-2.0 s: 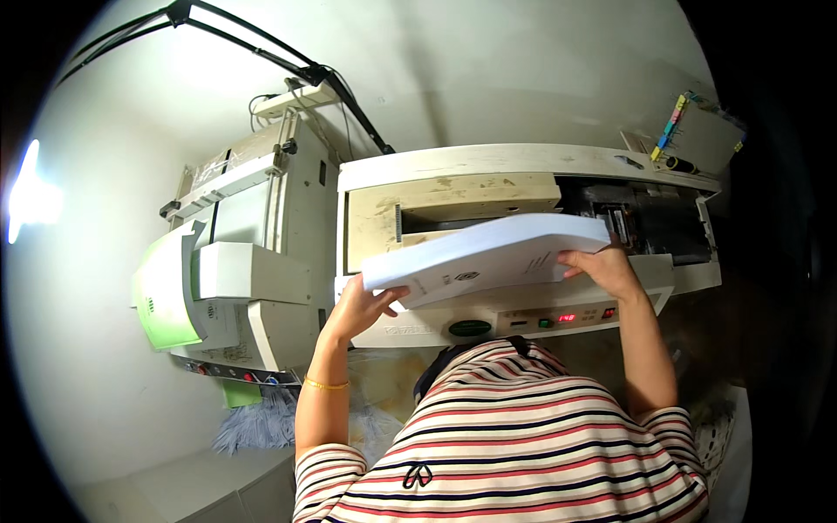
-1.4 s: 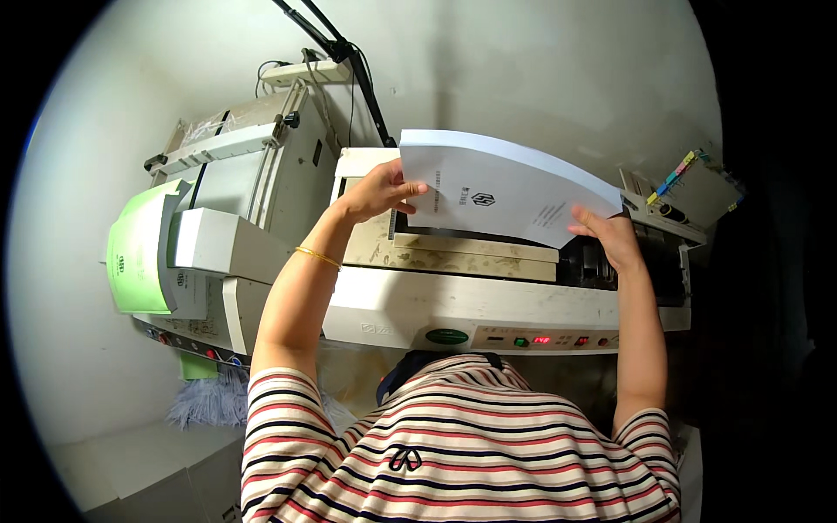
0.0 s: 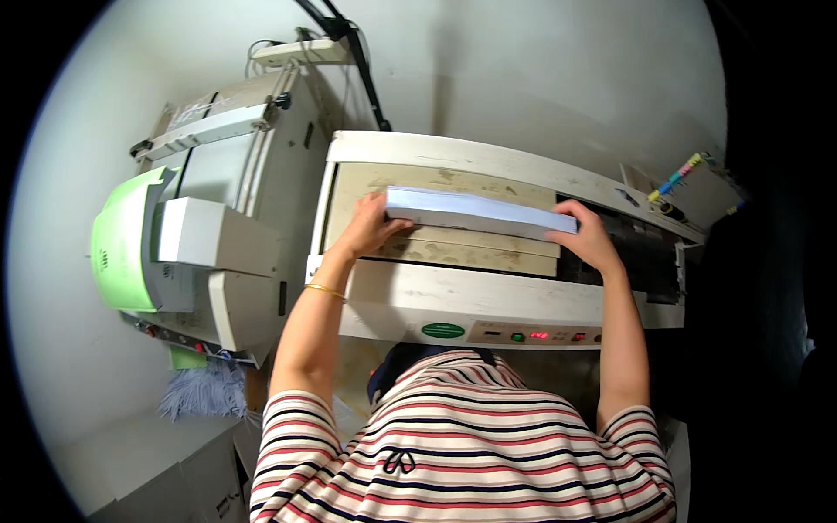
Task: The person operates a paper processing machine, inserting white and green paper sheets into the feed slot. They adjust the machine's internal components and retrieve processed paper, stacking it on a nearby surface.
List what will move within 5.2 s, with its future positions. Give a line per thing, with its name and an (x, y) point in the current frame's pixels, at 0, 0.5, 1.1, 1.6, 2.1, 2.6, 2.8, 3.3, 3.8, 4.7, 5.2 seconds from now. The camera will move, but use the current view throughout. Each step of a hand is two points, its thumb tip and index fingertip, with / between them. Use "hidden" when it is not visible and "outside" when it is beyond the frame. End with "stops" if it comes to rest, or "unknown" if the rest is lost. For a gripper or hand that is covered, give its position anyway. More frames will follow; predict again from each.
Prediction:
left hand: (408, 224)/(406, 202) (383, 228)/(374, 204) (333, 278)/(322, 262) (340, 300)/(333, 275) (330, 286)/(327, 281) (330, 289)/(323, 292) (332, 291)/(322, 294) (333, 292)/(321, 296) (334, 291)/(321, 297) (342, 295)/(330, 294) (342, 295)/(330, 294)
right hand: (550, 236)/(555, 216) (464, 224)/(454, 198) (464, 223)/(453, 197) (465, 224)/(452, 198) (454, 227)/(445, 204) (452, 225)/(444, 203) (453, 226)/(444, 203) (453, 229)/(445, 205) (453, 227)/(441, 203) (462, 225)/(450, 199) (463, 224)/(450, 197)

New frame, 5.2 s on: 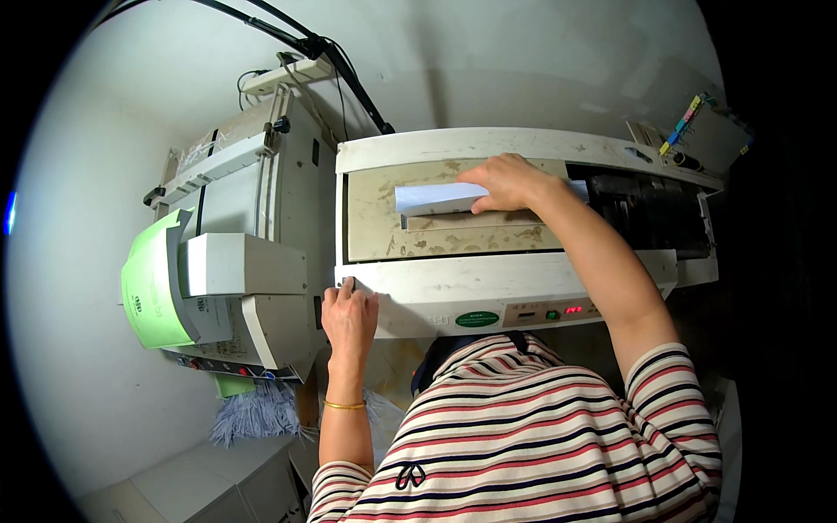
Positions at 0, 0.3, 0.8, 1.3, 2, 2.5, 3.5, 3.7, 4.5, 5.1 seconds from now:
left hand: (373, 300)/(362, 301) (373, 298)/(362, 305) (373, 298)/(363, 303) (373, 297)/(362, 301) (374, 297)/(362, 303) (374, 298)/(362, 304) (369, 297)/(359, 304) (361, 302)/(352, 305) (694, 517)/(681, 520) (676, 505)/(669, 507)
right hand: (478, 212)/(460, 187) (479, 212)/(464, 190) (479, 211)/(463, 187) (479, 210)/(464, 187) (480, 208)/(470, 188) (480, 208)/(471, 187) (513, 208)/(506, 173) (575, 228)/(592, 197) (543, 481)/(546, 478) (495, 489)/(495, 488)

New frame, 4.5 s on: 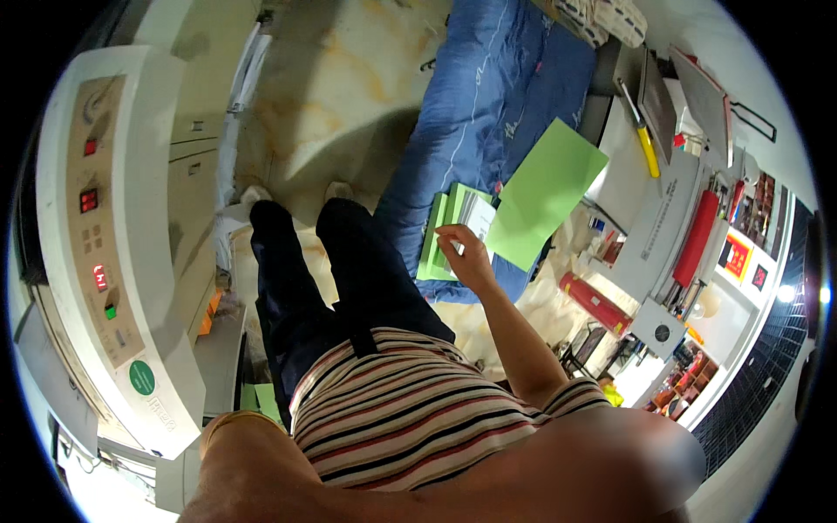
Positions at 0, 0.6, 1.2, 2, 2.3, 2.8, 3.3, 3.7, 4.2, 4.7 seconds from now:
green cover sheet: (547, 194) (547, 194) (553, 173) (530, 145) (487, 152) (434, 129) (483, 88) outside outside outside
right hand: (441, 239)/(439, 230) (445, 266)/(445, 263) (494, 209)/(493, 208) (455, 214)/(460, 206) (424, 283)/(425, 267) (460, 275)/(451, 265) (499, 166)/(499, 147) outside unknown

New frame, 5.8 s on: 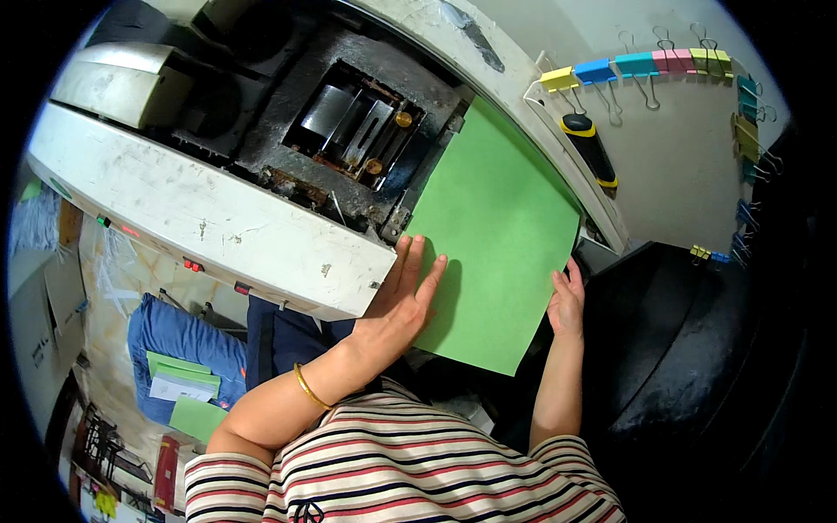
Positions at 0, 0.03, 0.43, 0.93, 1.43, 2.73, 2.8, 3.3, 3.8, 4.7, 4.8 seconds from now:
green cover sheet: (490, 235) (491, 236) (487, 234) (490, 232) (489, 231) (493, 230) (494, 230) (488, 229) (488, 226) (486, 218) (482, 221)
left hand: (423, 309)/(440, 257) (423, 309)/(439, 257) (414, 305)/(431, 257) (414, 300)/(432, 252) (416, 296)/(435, 249) (448, 251)/(458, 205) (449, 249)/(459, 204) (455, 241)/(460, 196) (453, 243)/(461, 197) (457, 248)/(463, 202) unknown
right hand: (556, 271)/(561, 253) (556, 271)/(561, 253) (551, 271)/(555, 254) (551, 270)/(554, 255) (549, 268)/(552, 253) (527, 307)/(537, 300) (530, 291)/(542, 278) (540, 243)/(554, 226) stops

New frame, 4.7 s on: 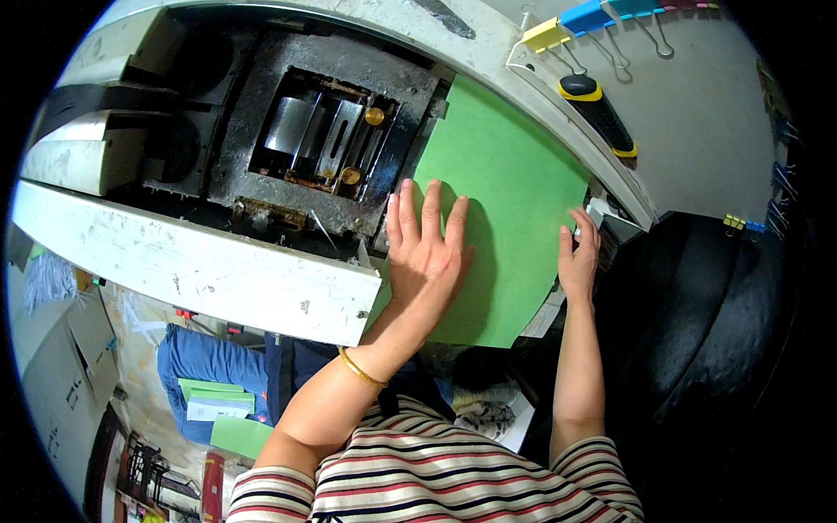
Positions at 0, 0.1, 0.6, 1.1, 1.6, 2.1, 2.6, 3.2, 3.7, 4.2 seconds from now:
green cover sheet: (490, 212) (490, 212) (497, 214) (491, 217) (489, 218) (487, 227) (480, 230) stops
right hand: (564, 229)/(574, 212) (564, 228)/(574, 212) (567, 232)/(574, 213) (572, 237)/(579, 213) (573, 240)/(581, 218) (581, 230)/(582, 202) (586, 232)/(590, 205) (222, 326)/(196, 264) (206, 305)/(185, 251) (206, 302)/(184, 248)

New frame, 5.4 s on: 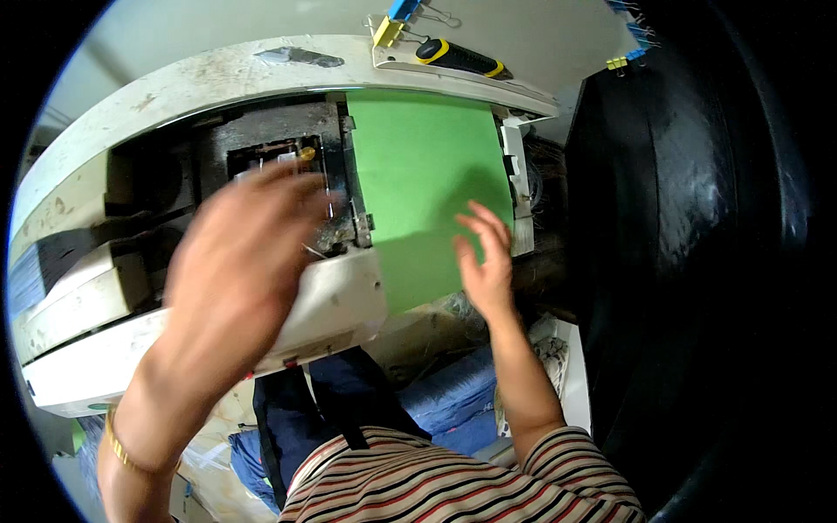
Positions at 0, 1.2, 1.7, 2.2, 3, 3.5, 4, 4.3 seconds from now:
green cover sheet: (429, 190) (417, 190) (425, 184) (466, 183) stops
left hand: (274, 256)/(309, 197) (480, 160)/(487, 143) (497, 163)/(497, 153) (512, 342)/(510, 326) (58, 391)/(44, 388) (54, 374)/(39, 371) stops
right hand: (453, 240)/(460, 220) (502, 134)/(496, 126) (521, 145)/(521, 133) (504, 224)/(504, 210) (354, 361)/(346, 327) (283, 401)/(250, 386) (259, 394)/(227, 379) (317, 388)/(302, 372)

